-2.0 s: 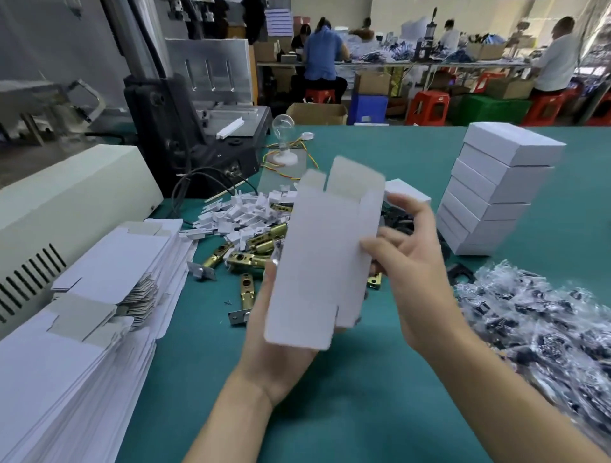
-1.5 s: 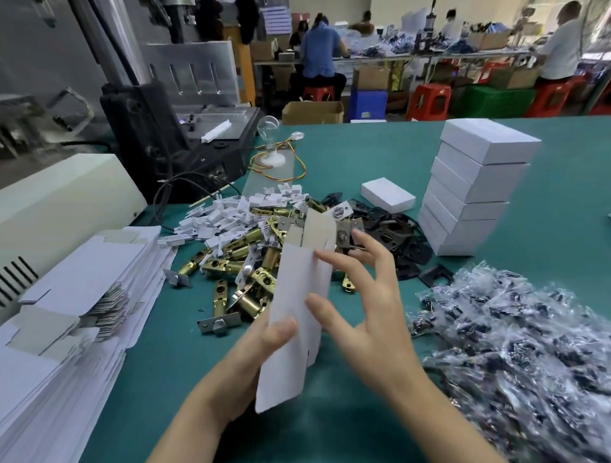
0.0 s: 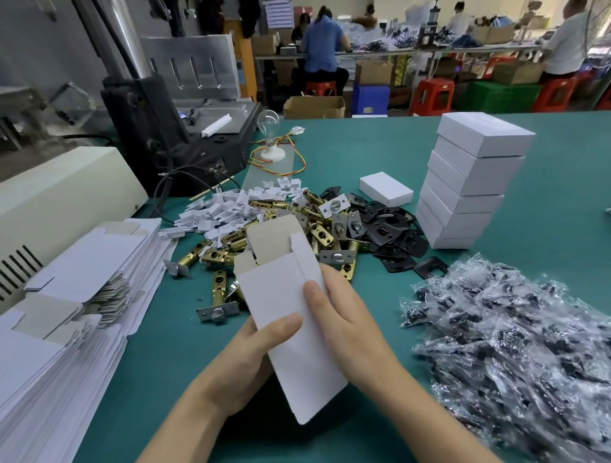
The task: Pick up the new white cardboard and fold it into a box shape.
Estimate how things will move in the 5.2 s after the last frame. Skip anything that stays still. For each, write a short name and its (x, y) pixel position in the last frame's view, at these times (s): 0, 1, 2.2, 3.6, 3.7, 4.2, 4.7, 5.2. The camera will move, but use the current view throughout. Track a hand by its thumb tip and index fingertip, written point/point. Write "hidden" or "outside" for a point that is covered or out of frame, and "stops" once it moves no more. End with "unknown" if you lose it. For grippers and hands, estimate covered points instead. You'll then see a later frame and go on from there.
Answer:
white cardboard box: (291, 315) (303, 308) (305, 297) (299, 350) (301, 350) (297, 364) (301, 365) (317, 369)
left hand: (309, 322)/(320, 298) (290, 277)/(304, 278) (281, 284)/(249, 235) (273, 286)/(278, 277) (272, 286)/(269, 261) (278, 280)/(289, 290) (279, 291)/(290, 281) (281, 292)/(288, 282)
right hand: (308, 281)/(293, 270) (317, 273)/(307, 279) (323, 274)/(318, 243) (314, 283)/(314, 295) (315, 281)/(316, 286) (303, 292)/(303, 290) (299, 303)/(304, 279) (300, 302)/(301, 290)

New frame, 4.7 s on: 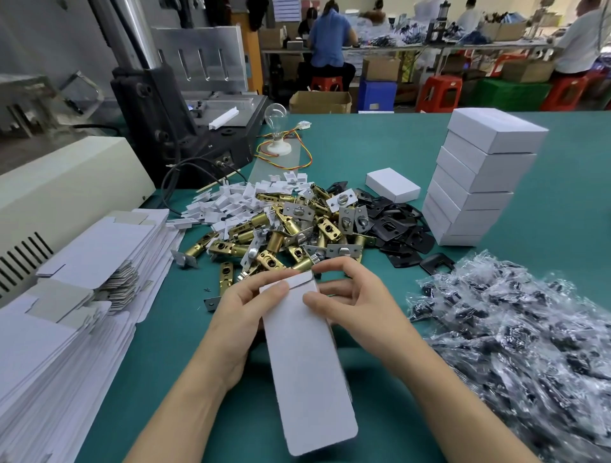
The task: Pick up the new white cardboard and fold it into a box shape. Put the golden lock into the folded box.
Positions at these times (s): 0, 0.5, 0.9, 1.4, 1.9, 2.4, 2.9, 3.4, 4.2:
white cardboard box: (307, 355) (323, 359) (331, 357) (342, 346) (336, 348) (326, 257) (228, 244) (244, 249) (218, 258)
golden lock latch: hidden hidden hidden hidden hidden hidden (295, 284) (300, 290) (310, 214)
left hand: (286, 283)/(297, 273) (289, 284)/(296, 274) (290, 280)/(301, 277) (295, 283)/(307, 275) (289, 278)/(306, 274) (276, 264)/(292, 262) (225, 254)/(225, 244) (242, 262)/(235, 253) (248, 273)/(215, 234)
right hand: (307, 294)/(312, 271) (308, 293)/(309, 281) (314, 287)/(303, 270) (330, 271)/(326, 269) (330, 271)/(319, 270) (331, 277)/(332, 260) (307, 297)/(312, 280) (272, 311)/(290, 306) (308, 190)/(320, 188)

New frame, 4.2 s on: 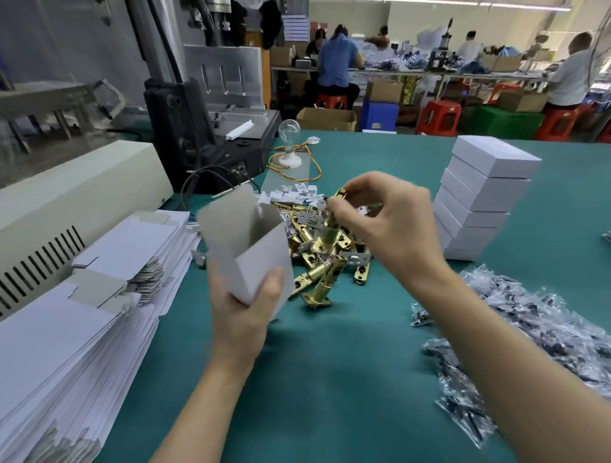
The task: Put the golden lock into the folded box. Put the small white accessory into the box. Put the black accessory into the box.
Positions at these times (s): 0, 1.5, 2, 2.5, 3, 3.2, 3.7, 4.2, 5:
white cardboard box: (250, 256) (335, 308) (346, 315) (354, 314) (339, 306) (337, 303) (333, 310) (334, 307) (338, 307)
golden lock latch: (332, 221) (348, 294) (340, 316) (345, 316) (333, 293) (331, 287) hidden hidden (351, 289)
small white plastic accessory: hidden hidden hidden hidden (286, 165) (331, 229) hidden hidden hidden
left hand: (278, 270)/(246, 235) (358, 326)/(352, 285) (355, 334)/(359, 302) (352, 328)/(362, 287) (350, 327)/(346, 294) (352, 325)/(345, 291) (345, 322)/(339, 283) (349, 322)/(348, 289) (354, 322)/(351, 289)
right hand: (333, 200)/(342, 199) (339, 291)/(361, 297) (298, 171)/(308, 194) (277, 193)/(277, 195) (299, 156)/(295, 154) (345, 222)/(343, 220) (336, 280)/(329, 282) (384, 194)/(371, 199) (387, 249)/(399, 238)

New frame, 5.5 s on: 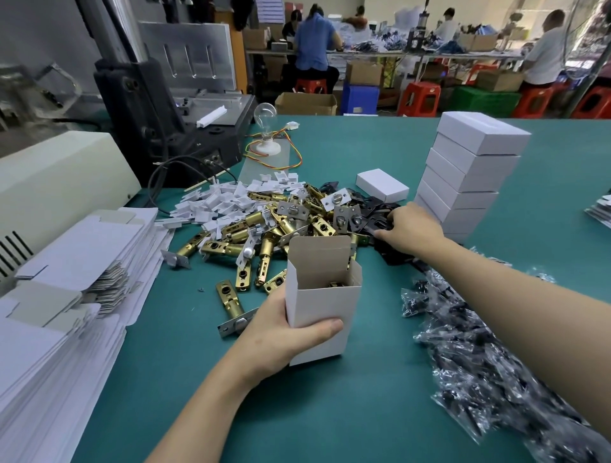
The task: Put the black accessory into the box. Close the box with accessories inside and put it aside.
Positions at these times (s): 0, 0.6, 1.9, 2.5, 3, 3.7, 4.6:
white cardboard box: (322, 305) (322, 306) (323, 306) (322, 304) (317, 306) (317, 306) (309, 309)
black strike plate: hidden (391, 210) (386, 229) (365, 172) (303, 270) hidden hidden
left hand: (341, 321)/(337, 286) (339, 321)/(336, 286) (337, 326)/(333, 291) (338, 321)/(334, 288) (337, 316)/(324, 278) (336, 325)/(333, 289) (331, 313)/(315, 272)
right hand: (373, 230)/(395, 233) (395, 208)/(393, 212) (382, 238)/(380, 224) (370, 163)/(359, 163) (313, 254)/(305, 256) (404, 306)/(407, 290) (297, 276)/(278, 262)

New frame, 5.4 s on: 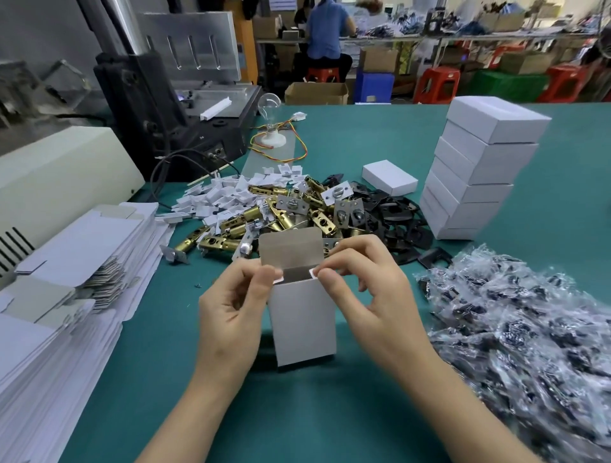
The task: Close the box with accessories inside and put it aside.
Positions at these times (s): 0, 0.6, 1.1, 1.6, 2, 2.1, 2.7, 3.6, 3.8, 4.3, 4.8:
white cardboard box: (302, 310) (303, 322) (300, 323) (301, 321) (301, 321) (301, 322) (302, 322) (302, 324) (302, 323) (302, 325) (301, 320)
left hand: (271, 268)/(280, 281) (280, 276)/(286, 266) (280, 278)/(297, 271) (284, 280)/(297, 271) (275, 275)/(293, 270) (278, 276)/(297, 270) (278, 281)/(299, 270) (284, 283)/(298, 273) (284, 283)/(298, 275) (285, 287)/(298, 277) (287, 289)/(298, 275)
right hand: (322, 268)/(318, 274) (323, 278)/(311, 278) (319, 284)/(306, 279) (321, 281)/(307, 269) (323, 280)/(306, 269) (324, 282)/(305, 272) (324, 287)/(307, 276) (322, 286)/(308, 273) (324, 282)/(308, 273) (323, 290)/(308, 279) (326, 289)/(310, 279)

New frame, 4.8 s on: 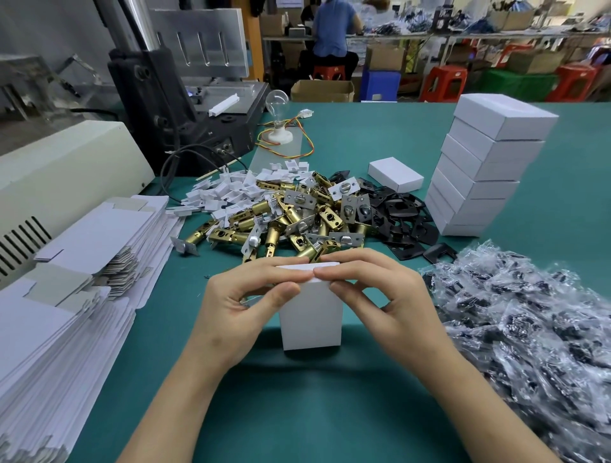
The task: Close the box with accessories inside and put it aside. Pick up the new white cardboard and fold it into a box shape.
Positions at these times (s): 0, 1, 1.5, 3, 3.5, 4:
white cardboard box: (311, 307) (303, 259) (371, 140) (370, 163) stops
flat white cardboard blank: (97, 236) (97, 236) (97, 236) (97, 236) (95, 244) (211, 192)
left hand: (298, 277)/(308, 265) (304, 275)/(300, 249) (295, 263)/(312, 247) unknown
right hand: (335, 280)/(319, 270) (289, 291)/(312, 220) (366, 156)/(381, 131) (126, 239)/(70, 234) (144, 220)/(128, 222) (224, 121)/(229, 97)

